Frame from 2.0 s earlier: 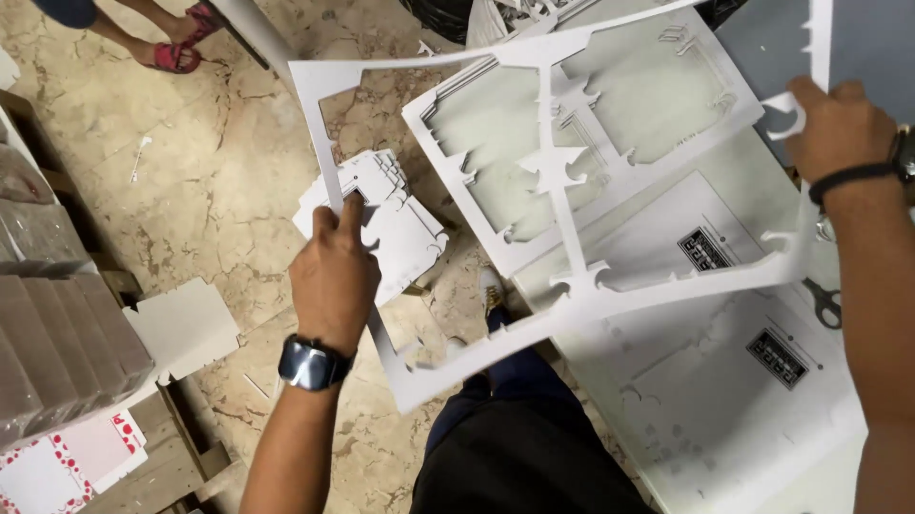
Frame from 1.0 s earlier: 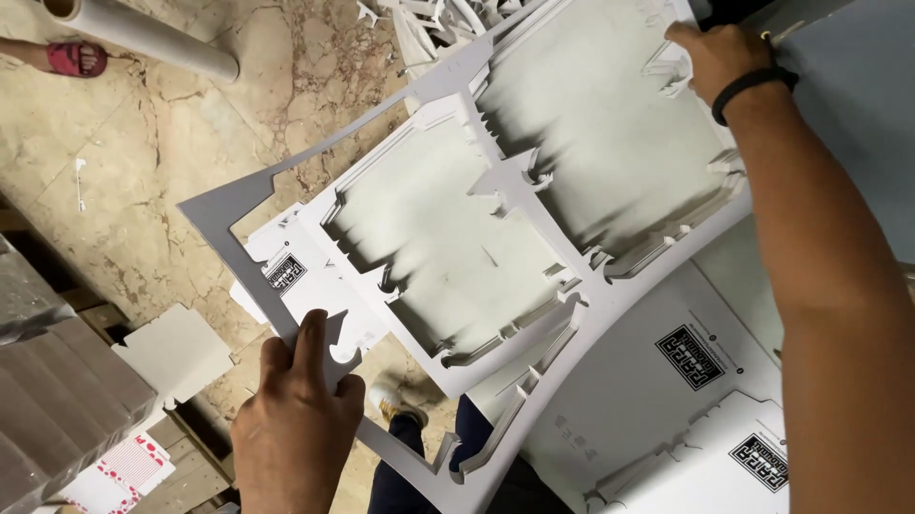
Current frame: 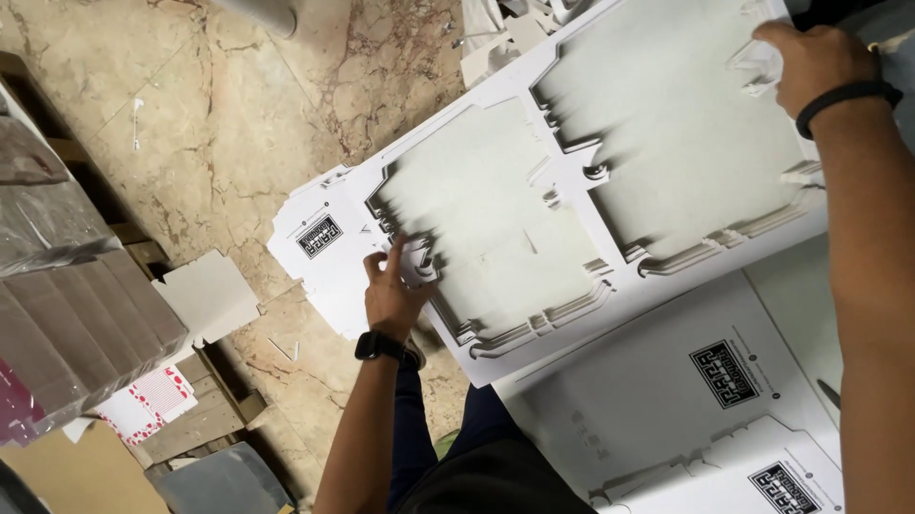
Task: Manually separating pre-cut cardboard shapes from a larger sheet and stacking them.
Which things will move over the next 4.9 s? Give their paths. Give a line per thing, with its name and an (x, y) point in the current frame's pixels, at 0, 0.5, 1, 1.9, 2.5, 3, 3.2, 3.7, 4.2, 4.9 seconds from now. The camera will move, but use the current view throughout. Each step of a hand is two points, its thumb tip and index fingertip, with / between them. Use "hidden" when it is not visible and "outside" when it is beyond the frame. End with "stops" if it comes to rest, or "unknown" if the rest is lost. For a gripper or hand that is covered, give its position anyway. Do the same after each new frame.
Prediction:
white cardboard waste frame: (575, 178) (562, 180) (564, 179) (562, 172) (564, 425) stops
bunch of white box cutouts with logo: (736, 478) (736, 478) (736, 478) (736, 478) (736, 478) (736, 478) (721, 486) (694, 492) (607, 504) (660, 456)
left hand: (437, 284)/(409, 242) (437, 277)/(405, 245) (426, 300)/(411, 266) (440, 265)/(417, 238) (414, 385)/(383, 359) (424, 425)/(417, 405) (451, 445)/(450, 423) outside/(598, 499) outside outside/(568, 489)
right hand: (800, 74)/(763, 28) (805, 79)/(771, 30) (800, 85)/(771, 23) (813, 80)/outside (685, 506)/(720, 507) outside outside outside outside (759, 489)/(779, 479)

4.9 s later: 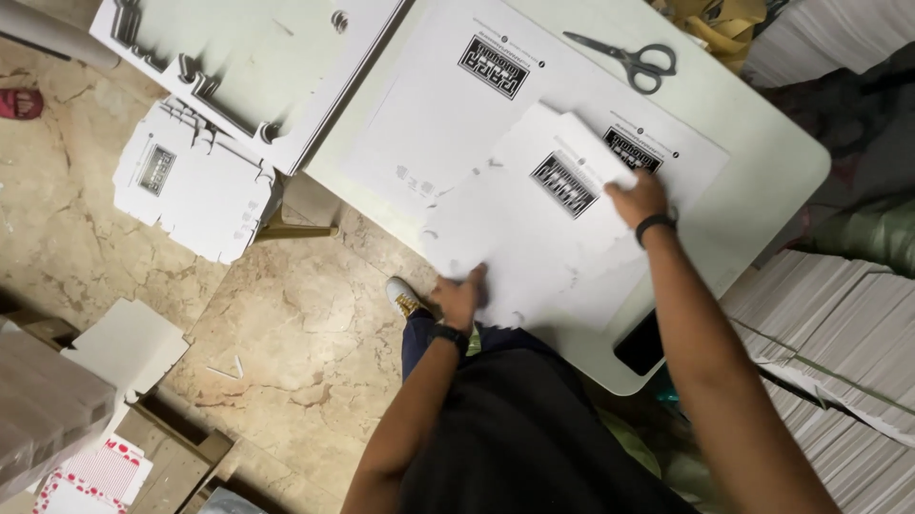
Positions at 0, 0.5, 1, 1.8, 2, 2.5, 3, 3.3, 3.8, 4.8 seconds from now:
bunch of white box cutouts with logo: (532, 221) (499, 252) (542, 221) (506, 235) (386, 280) (138, 250) (196, 183) stops
large printed pre-cut cardboard sheets: (500, 128) (500, 128) (500, 128) (500, 128) (500, 128) (500, 128) (500, 128) (500, 128) (529, 171) (513, 209)
left hand: (486, 262)/(453, 275) (439, 301)/(428, 302) (434, 225)/(405, 196) (373, 262)/(362, 226) (262, 311)/(253, 294) (63, 276)/(65, 284) (272, 243)/(278, 263) (384, 261)/(387, 260) (483, 288)/(474, 290) (474, 271)/(456, 282)
right hand: (603, 186)/(625, 180) (578, 228)/(593, 192) (634, 239)/(692, 202) (583, 233)/(598, 206) (449, 230)/(464, 203) (396, 235)/(402, 218) (468, 303)/(476, 293) (562, 316)/(575, 308) (567, 299)/(597, 271) (485, 293)/(523, 242)

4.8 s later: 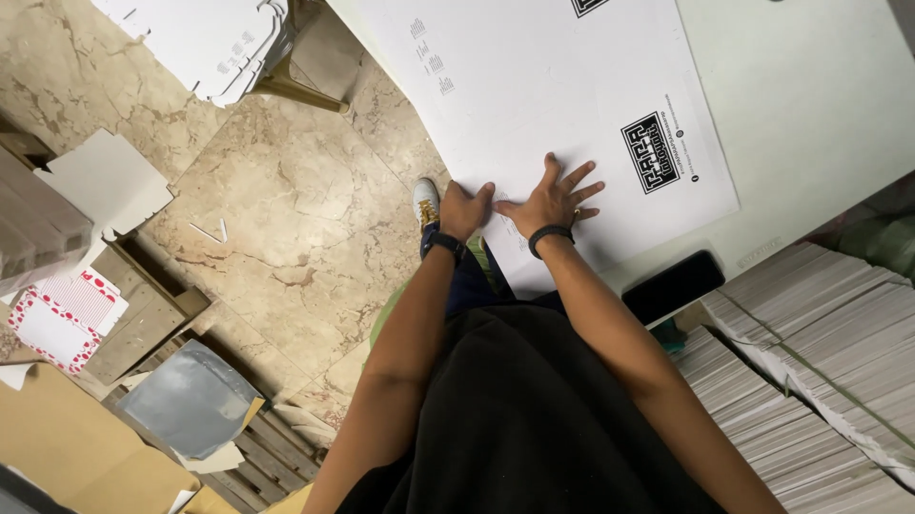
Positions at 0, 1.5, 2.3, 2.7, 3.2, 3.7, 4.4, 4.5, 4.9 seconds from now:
large printed pre-cut cardboard sheets: (550, 121) (552, 129) (544, 120) (545, 111) (551, 99) (554, 94) (554, 90) (556, 89) (565, 88)
left hand: (490, 182)/(466, 190) (497, 190)/(468, 195) (496, 177)/(454, 171) (486, 174)/(456, 166) (489, 190)/(458, 196) (528, 272)/(603, 260) (533, 266)/(598, 249) stops
right hand: (497, 208)/(552, 161) (499, 199)/(558, 141) (507, 178)/(557, 149) (486, 166)/(555, 145) (568, 226)/(578, 229) (534, 292)/(521, 276) (545, 267)/(524, 272) (544, 265)/(523, 271) (564, 270)/(539, 277)

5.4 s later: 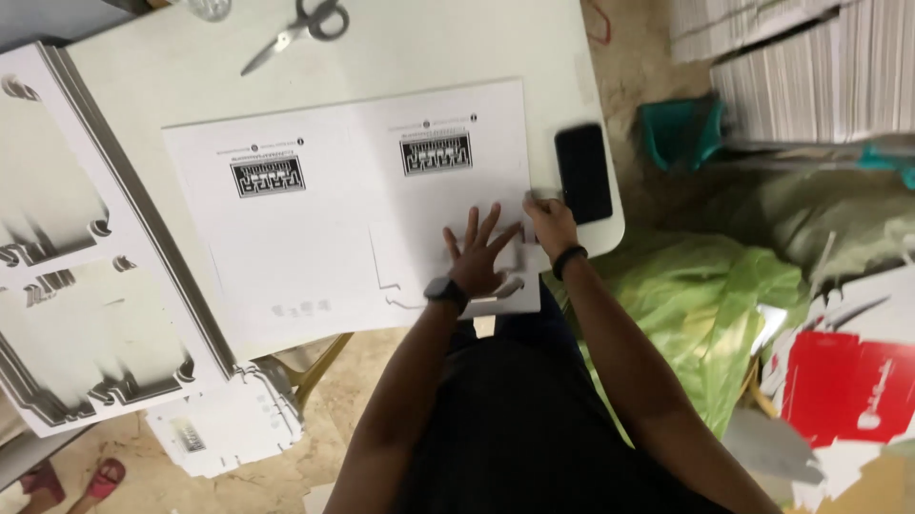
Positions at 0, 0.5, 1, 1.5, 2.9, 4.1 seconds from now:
large printed pre-cut cardboard sheets: (360, 214) (348, 214) (358, 202) (357, 198) (342, 188) (356, 212)
left hand: (502, 270)/(517, 222) (505, 216)/(487, 145) (516, 221)/(490, 150) (498, 190)/(485, 146) (494, 122)/(430, 98) (509, 171)/(437, 127)
right hand: (518, 205)/(529, 206) (513, 192)/(518, 202) (526, 188)/(515, 201) (517, 151)/(528, 156) (451, 157)/(448, 147) (520, 177)/(529, 172)

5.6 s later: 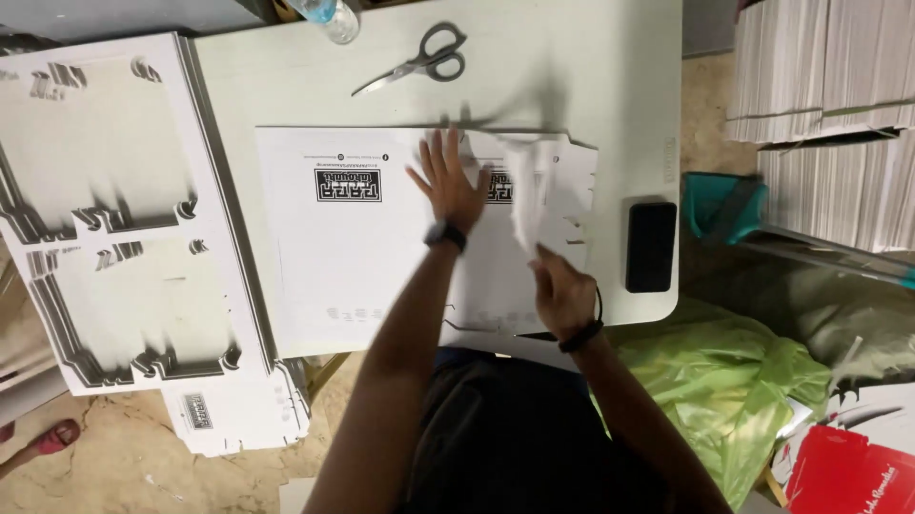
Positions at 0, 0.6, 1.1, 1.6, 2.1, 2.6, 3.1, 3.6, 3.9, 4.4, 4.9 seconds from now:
large printed pre-cut cardboard sheets: (422, 243) (421, 240) (420, 241) (418, 239) (408, 244) (401, 244) (399, 267) (406, 258) (409, 261) (428, 221) (457, 239)
left hand: (490, 174)/(458, 128) (445, 156)/(437, 118) (451, 176)/(445, 163) (441, 170)/(435, 159) (419, 195)/(423, 205) (405, 209)/(404, 217) (420, 244)/(421, 231) (414, 217)/(419, 218) (420, 238)/(420, 250) (330, 232)/(294, 211) (321, 248)/(291, 253)
right hand: (535, 263)/(536, 249) (592, 232)/(615, 221) (454, 181)/(464, 211) (455, 204)/(461, 231) (442, 231)/(463, 239) (447, 232)/(464, 233) (439, 226)/(457, 244) (447, 236)/(469, 260) (457, 254)/(471, 266) (439, 246)/(468, 260) (451, 258)/(471, 273)

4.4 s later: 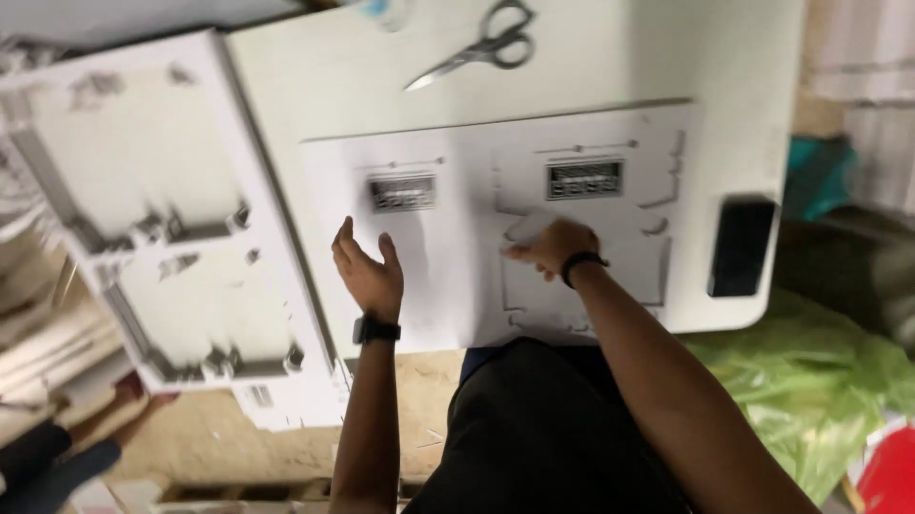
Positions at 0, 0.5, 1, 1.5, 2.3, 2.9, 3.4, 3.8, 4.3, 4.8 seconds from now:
large printed pre-cut cardboard sheets: (493, 228) (516, 236) (508, 241) (496, 235) (451, 325) (507, 233) (513, 248) (524, 301) (517, 333) (467, 347)
bunch of white box cutouts with logo: (586, 226) (586, 226) (586, 226) (586, 226) (586, 226) (586, 226) (586, 226) (593, 241) (600, 259) outside
left hand: (389, 242)/(352, 222) (373, 248)/(342, 252) (384, 285)/(344, 283) (381, 346)/(369, 350) (393, 510)/(400, 506) (393, 315)/(362, 303) (634, 364)/(636, 342) (584, 395)/(588, 361) (548, 430)/(546, 401) (587, 403)/(535, 333)
right hand: (507, 256)/(537, 270) (516, 264)/(537, 279) (513, 271)/(535, 283) (511, 273)/(534, 285) (568, 238)/(566, 221) (663, 314)/(705, 314) (734, 325)/(684, 334) (631, 304)/(645, 317) (633, 326)/(622, 331) outside

